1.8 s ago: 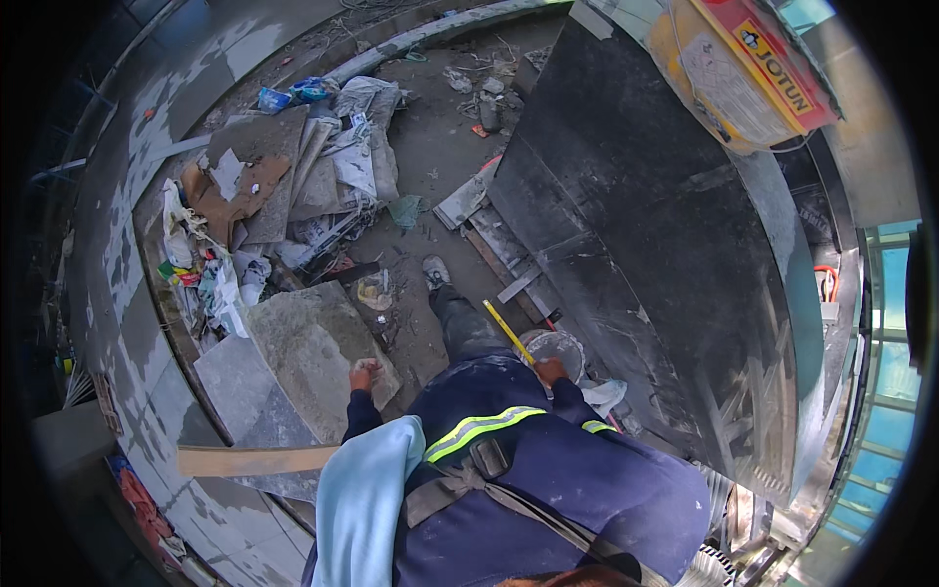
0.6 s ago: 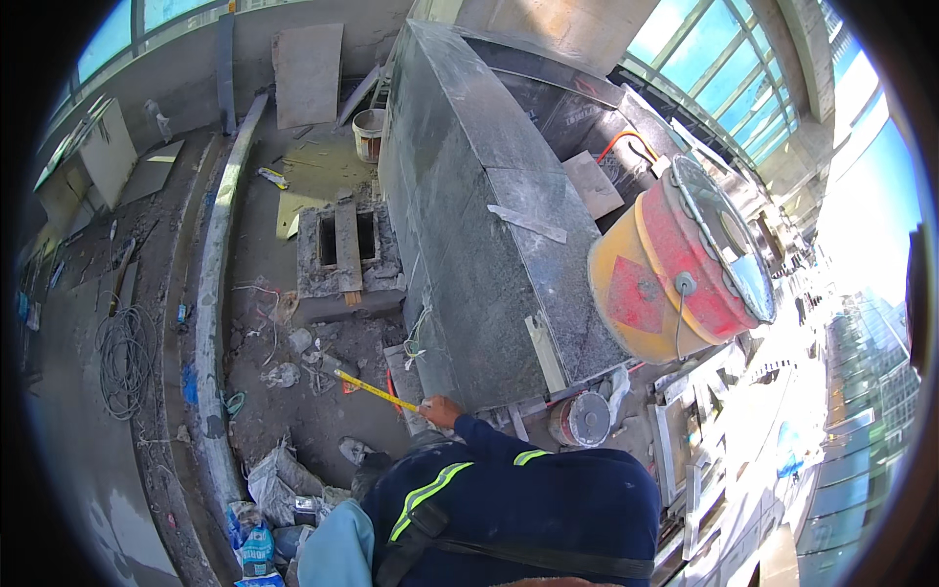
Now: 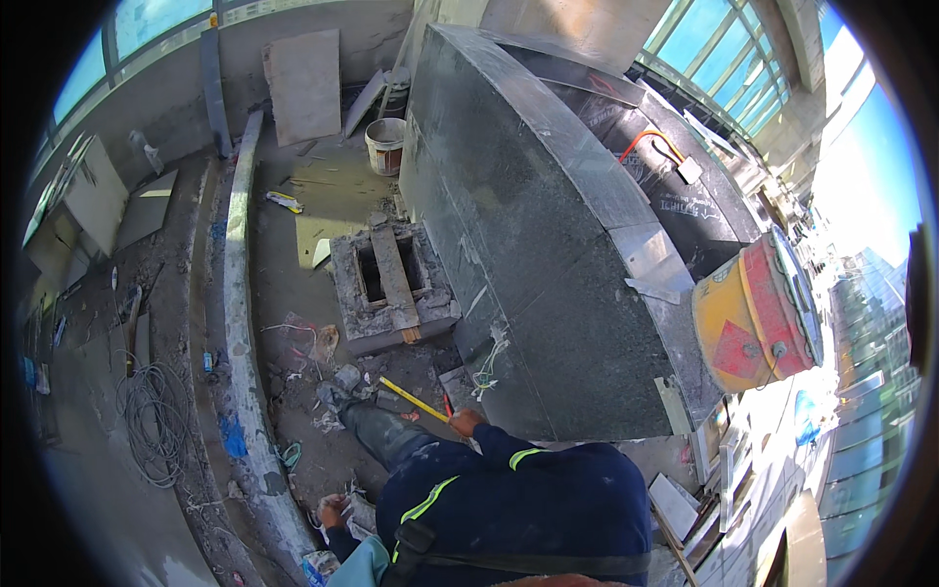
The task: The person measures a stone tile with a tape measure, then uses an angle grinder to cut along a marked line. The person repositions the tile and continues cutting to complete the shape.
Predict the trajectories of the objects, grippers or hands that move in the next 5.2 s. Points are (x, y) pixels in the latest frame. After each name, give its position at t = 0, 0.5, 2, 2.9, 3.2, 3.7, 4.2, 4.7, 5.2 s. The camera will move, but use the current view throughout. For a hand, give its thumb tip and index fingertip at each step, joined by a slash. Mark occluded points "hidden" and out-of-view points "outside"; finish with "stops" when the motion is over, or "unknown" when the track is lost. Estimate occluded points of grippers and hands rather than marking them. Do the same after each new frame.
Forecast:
yellow and orange tape measure: (456, 423) (373, 347) (257, 266) (245, 211) (252, 227) (254, 233) (251, 228) (259, 235) (205, 182)
left hand: (329, 493)/(334, 494) (258, 425)/(262, 428) (141, 309)/(143, 312) (143, 276)/(143, 280) (154, 271)/(154, 276) (159, 270)/(159, 275) (155, 278)/(156, 283) (149, 299)/(153, 303) (140, 235)/(150, 246)
right hand: (447, 421)/(456, 421) (362, 344)/(375, 344) (252, 262)/(262, 269) (237, 205)/(247, 215) (247, 219)/(258, 227) (248, 225)/(260, 233) (243, 221)/(255, 229) (250, 234)/(261, 239) (200, 178)/(202, 185)

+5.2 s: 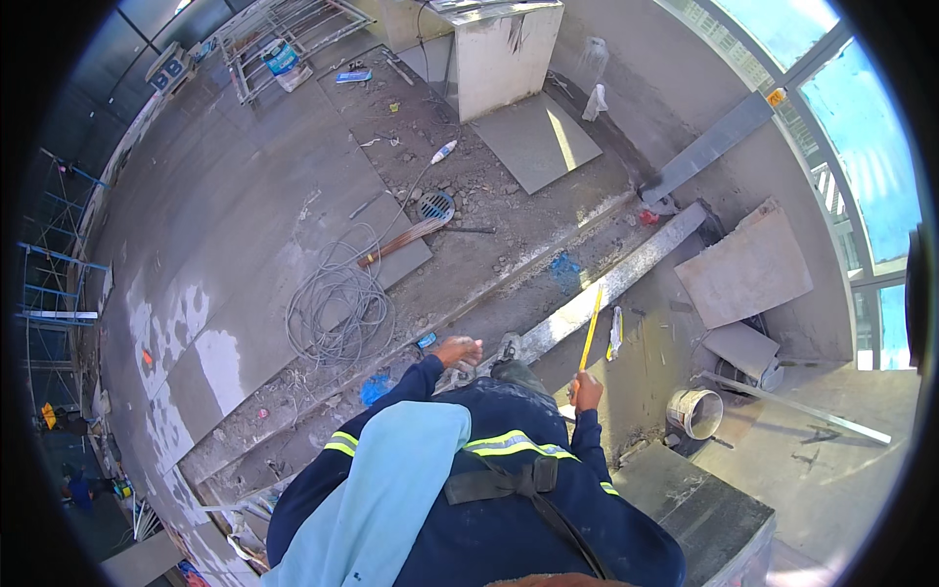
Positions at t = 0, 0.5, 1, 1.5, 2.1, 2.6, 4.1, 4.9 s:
yellow and orange tape measure: (577, 386) (522, 295) (425, 275) (396, 173) (357, 142) (368, 32) (427, 5) (427, 13)
left hand: (480, 341)/(478, 352) (509, 260)/(526, 271) (405, 250)/(427, 257) (385, 146)/(405, 159) (342, 124)/(361, 132) (357, 24)/(371, 30) outside outside
right hand: (582, 370)/(574, 379) (526, 271)/(517, 280) (567, 279)/(564, 287) (548, 235)/(546, 240) (442, 127)/(449, 133) (361, 22)/(360, 31) (425, 11)/(431, 17) (425, 12)/(427, 20)

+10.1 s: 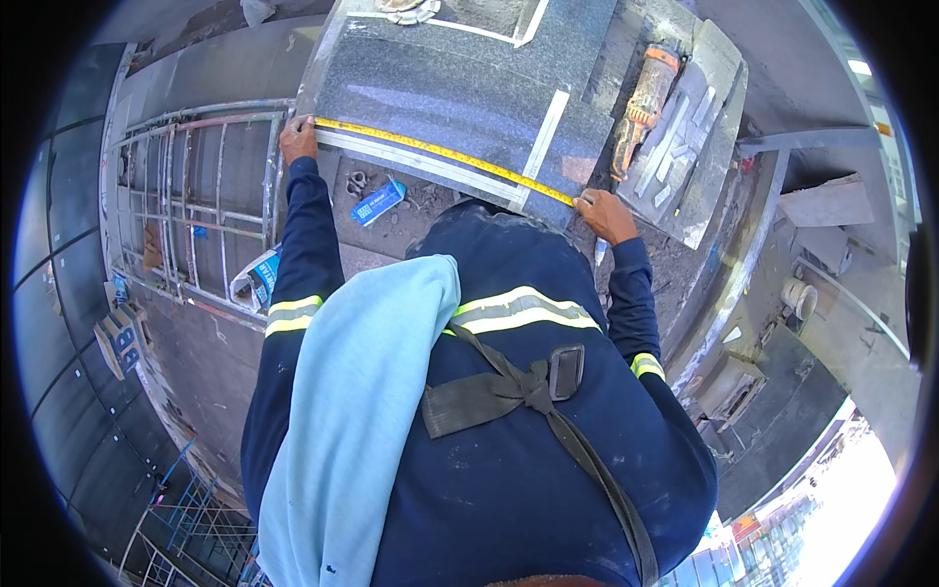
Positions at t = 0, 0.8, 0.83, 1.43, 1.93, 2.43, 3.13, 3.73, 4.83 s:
yellow and orange tape measure: (584, 205) (585, 209) (585, 209) (585, 204) (583, 198) (581, 199) (580, 202) (614, 164) (681, 169)
dark stone tile with tape markings: (459, 123) (459, 123) (459, 123) (459, 123) (459, 123) (459, 123) (459, 123) (459, 123) (444, 140)
left hand: (309, 118)/(307, 115) (309, 122)/(308, 119) (309, 123)/(308, 120) (309, 119)/(306, 117) (309, 117)/(306, 115) (309, 118)/(306, 115) (310, 118)/(309, 116) (468, 153)/(460, 150) (345, 164)/(361, 150)
right hand: (576, 201)/(583, 204) (576, 203)/(584, 207) (576, 205)/(584, 208) (575, 200)/(585, 203) (573, 195)/(588, 199) (571, 197)/(587, 199) (571, 196)/(589, 199) (596, 153)/(610, 151) (640, 135)/(668, 135)

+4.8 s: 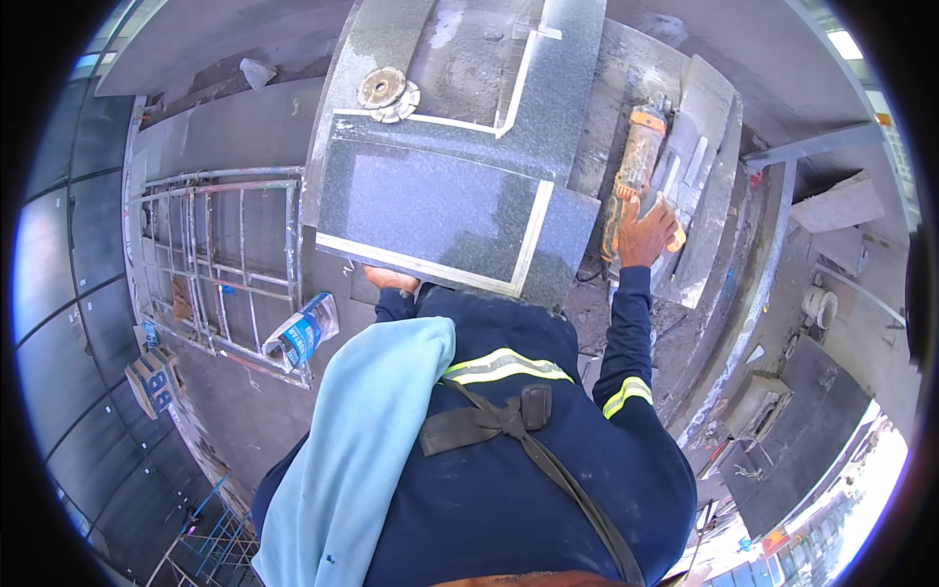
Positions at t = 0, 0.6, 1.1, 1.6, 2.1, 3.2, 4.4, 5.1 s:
dark stone tile with tape markings: (448, 217) (455, 226) (454, 213) (453, 200) (470, 197) (466, 203) (474, 178) (476, 193)
orange angle grinder: (637, 161) (637, 161) (637, 161) (637, 161) (637, 161) (670, 216) (614, 273) (583, 271)
left hand: (356, 255)/(370, 236) (326, 270)/(331, 270) (329, 207)/(314, 212) (332, 196)/(324, 202) (346, 188)/(335, 192) (378, 245)/(334, 208) (416, 224)/(356, 190) (508, 285)/(521, 249)
right hand: (633, 202)/(661, 197) (605, 213)/(624, 209) (582, 238)/(570, 247) (586, 230)/(577, 239) (602, 234)/(588, 239) (649, 229)/(660, 217) (589, 293)/(603, 278) (552, 301)/(575, 286)

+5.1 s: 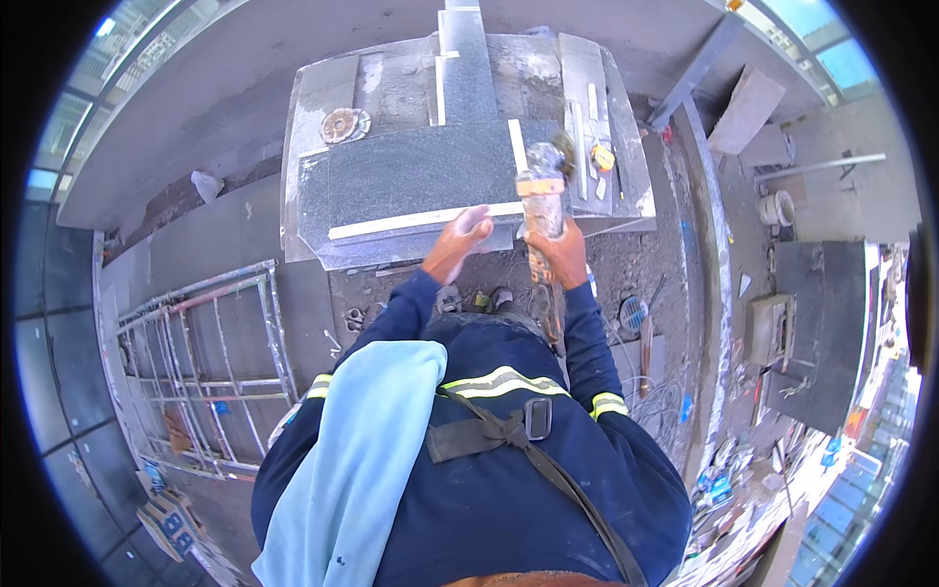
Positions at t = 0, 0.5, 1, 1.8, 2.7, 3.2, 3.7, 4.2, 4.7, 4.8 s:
orange angle grinder: (543, 203) (483, 169) (504, 153) (498, 156) (496, 154) (496, 154) (495, 154) (497, 161) (499, 150) (499, 152)
left hand: (485, 225)/(485, 211) (486, 151)/(483, 154) (514, 143)/(509, 141) (507, 143)/(504, 143) (501, 140)/(499, 141) (500, 140)/(498, 143) (498, 137)/(495, 138) (502, 144)/(498, 145) (503, 133)/(499, 135) (503, 134)/(499, 136)
right hand: (529, 234)/(543, 221) (480, 249)/(512, 227) (490, 221)/(513, 211) (484, 221)/(507, 211) (482, 219)/(504, 210) (483, 220)/(502, 210) (482, 217)/(501, 204) (483, 226)/(500, 213) (484, 213)/(500, 202) (483, 217)/(497, 208)

